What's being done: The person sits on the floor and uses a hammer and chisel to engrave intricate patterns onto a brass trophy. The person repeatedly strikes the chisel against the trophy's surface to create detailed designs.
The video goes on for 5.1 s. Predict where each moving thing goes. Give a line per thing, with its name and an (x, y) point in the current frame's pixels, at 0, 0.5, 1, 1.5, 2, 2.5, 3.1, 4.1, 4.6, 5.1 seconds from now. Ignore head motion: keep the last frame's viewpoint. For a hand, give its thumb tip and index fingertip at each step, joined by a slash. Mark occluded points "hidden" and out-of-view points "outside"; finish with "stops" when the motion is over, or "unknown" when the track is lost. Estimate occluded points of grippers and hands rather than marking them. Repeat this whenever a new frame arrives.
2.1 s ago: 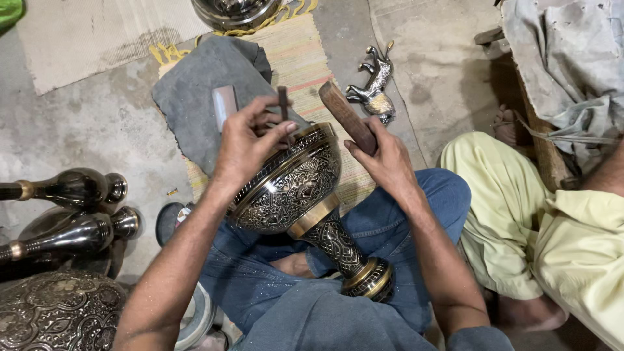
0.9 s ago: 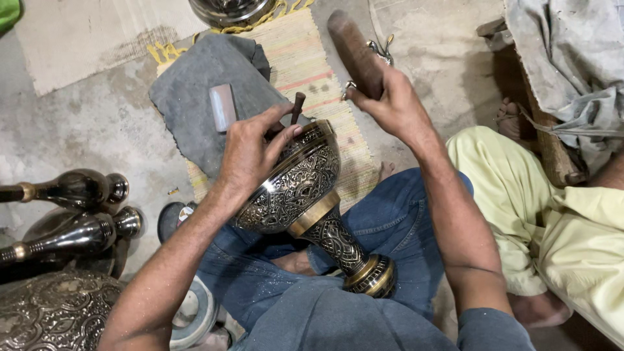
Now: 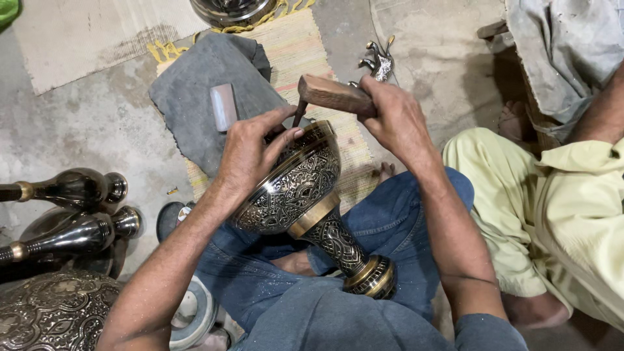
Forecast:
wooden mallet stick: (339, 97) (356, 74) (339, 95) (338, 94) (340, 85) (358, 65) (348, 86) (349, 89) (345, 94) (351, 80)
engraved brass trophy: (308, 202) (309, 200) (308, 203) (309, 202) (312, 200) (312, 201) (312, 200) (310, 201) (299, 208) (296, 209)
right hand: (361, 108)/(362, 94) (350, 114)/(357, 78) (358, 111)/(361, 99) (361, 107)/(363, 91) (362, 113)/(355, 78) (356, 109)/(361, 87) (362, 118)/(370, 96) (362, 120)/(369, 100) (366, 115)/(362, 79) (372, 107)/(375, 86)

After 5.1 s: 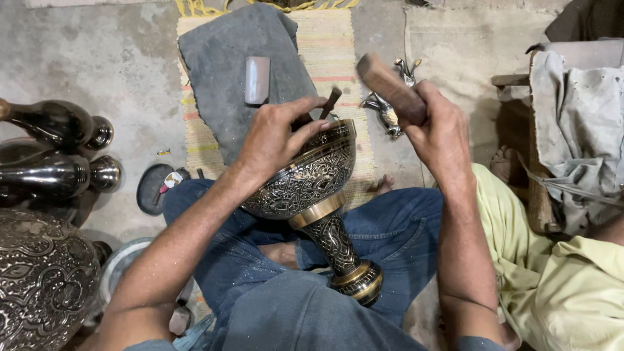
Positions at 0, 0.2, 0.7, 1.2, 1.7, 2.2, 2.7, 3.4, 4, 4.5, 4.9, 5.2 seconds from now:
wooden mallet stick: (393, 90) (386, 91) (382, 92) (394, 79) (377, 100) (400, 80) (384, 89) (371, 104) (378, 101) (376, 100) (385, 92) (403, 80)
right hand: (404, 120)/(414, 102) (402, 107)/(409, 91) (399, 116)/(405, 99) (389, 122)/(403, 107) (394, 121)/(408, 108) (394, 123)/(410, 102) (402, 117)/(407, 101) (392, 120)/(398, 106) (391, 123)/(400, 114) (396, 126)/(408, 110) (396, 124)/(405, 113) (395, 108)/(410, 104)

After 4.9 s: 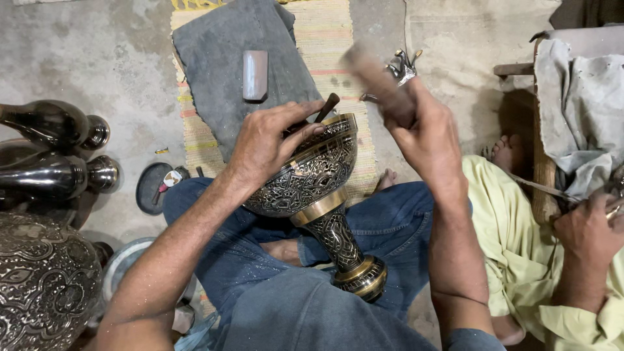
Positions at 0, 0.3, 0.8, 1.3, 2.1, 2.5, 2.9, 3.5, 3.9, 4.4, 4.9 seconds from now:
wooden mallet stick: (381, 85) (400, 73) (372, 96) (368, 94) (384, 75) (385, 76) (384, 74) (386, 69) (369, 88) (355, 102) (355, 104)
small metal chisel: (327, 108) (319, 98) (321, 105) (314, 108) (317, 108) (318, 109) (318, 108) (318, 105) (310, 112) (308, 116) (308, 118)
left hand: (318, 133)/(322, 108) (317, 120)/(315, 96) (316, 130)/(316, 106) (311, 131)/(309, 104) (312, 132)/(312, 108) (313, 131)/(313, 106) (312, 131)/(312, 107) (313, 131)/(311, 106) (305, 133)/(305, 110) stops
right hand: (393, 118)/(402, 106) (392, 101)/(408, 97) (395, 110)/(402, 94) (386, 109)/(386, 82) (376, 112)/(390, 95) (376, 115)/(392, 101) (378, 116)/(393, 96) (380, 110)/(396, 98) (391, 105)/(400, 85) (386, 113)/(392, 105) (383, 108)/(390, 106)

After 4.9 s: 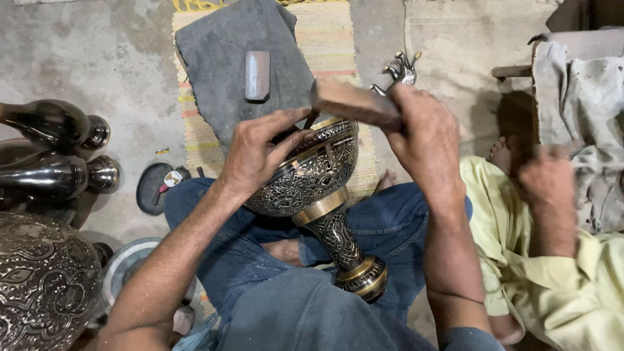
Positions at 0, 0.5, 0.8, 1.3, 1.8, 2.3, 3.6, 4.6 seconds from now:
wooden mallet stick: (358, 104) (375, 90) (356, 106) (379, 85) (369, 93) (366, 95) (363, 91) (368, 91)
small metal chisel: (311, 118) (315, 116) (312, 120) (316, 114) (317, 109) (304, 117) (306, 119) (302, 108)
right hand: (386, 108)/(393, 106) (379, 117)/(396, 105) (383, 117)/(396, 100) (382, 119)/(400, 111) (390, 120)/(400, 99) (397, 115)/(404, 88) (382, 127)/(387, 105) (382, 111)/(391, 95)

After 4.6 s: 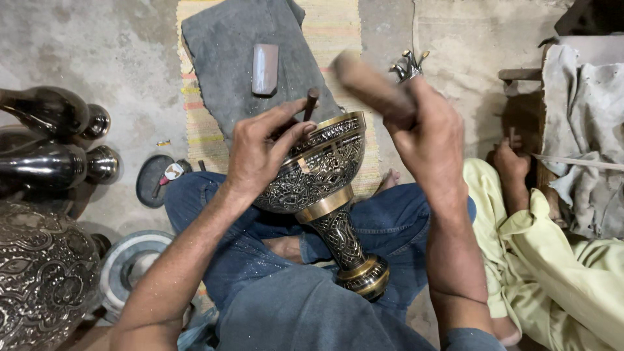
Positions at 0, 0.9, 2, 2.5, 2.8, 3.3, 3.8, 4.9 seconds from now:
wooden mallet stick: (376, 90) (415, 67) (377, 87) (350, 109) (387, 76) (363, 95) (376, 77) (362, 88)
small metal chisel: (309, 105) (303, 119) (307, 122) (304, 125) (307, 117) (291, 125) (295, 121) (298, 123)
left hand: (307, 128)/(306, 104) (298, 139)/(299, 112) (296, 142)/(300, 117) (298, 140)/(300, 118) (302, 137)/(302, 115) (288, 143)/(289, 116) stops
right hand: (390, 111)/(400, 94) (372, 100)/(392, 96) (373, 121)/(392, 108) (387, 121)/(393, 103) (383, 103)/(396, 93) (380, 113)/(393, 93) (366, 107)/(387, 95) (370, 122)/(383, 104)

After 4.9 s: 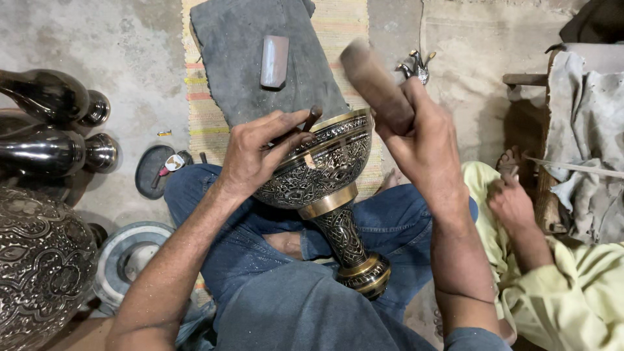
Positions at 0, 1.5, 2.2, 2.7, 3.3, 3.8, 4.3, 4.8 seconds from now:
wooden mallet stick: (378, 88) (363, 98) (357, 101) (378, 87) (361, 110) (371, 96) (366, 102) (355, 108)
small metal chisel: (311, 120) (297, 124) (302, 124) (303, 123) (305, 126) (307, 123) (308, 117) (296, 129)
left hand: (302, 139)/(307, 112) (297, 140)/(299, 115) (299, 143)/(299, 116) (298, 143)/(300, 116) (299, 143)/(300, 117) (298, 141)/(301, 115) (300, 137)/(301, 113) (291, 142)/(290, 117)
right hand: (384, 122)/(398, 105) (379, 111)/(390, 92) (388, 112)/(393, 96) (373, 121)/(394, 110) (392, 125)/(398, 108) (385, 129)/(394, 99) (390, 122)/(401, 98) (391, 117)/(389, 88)

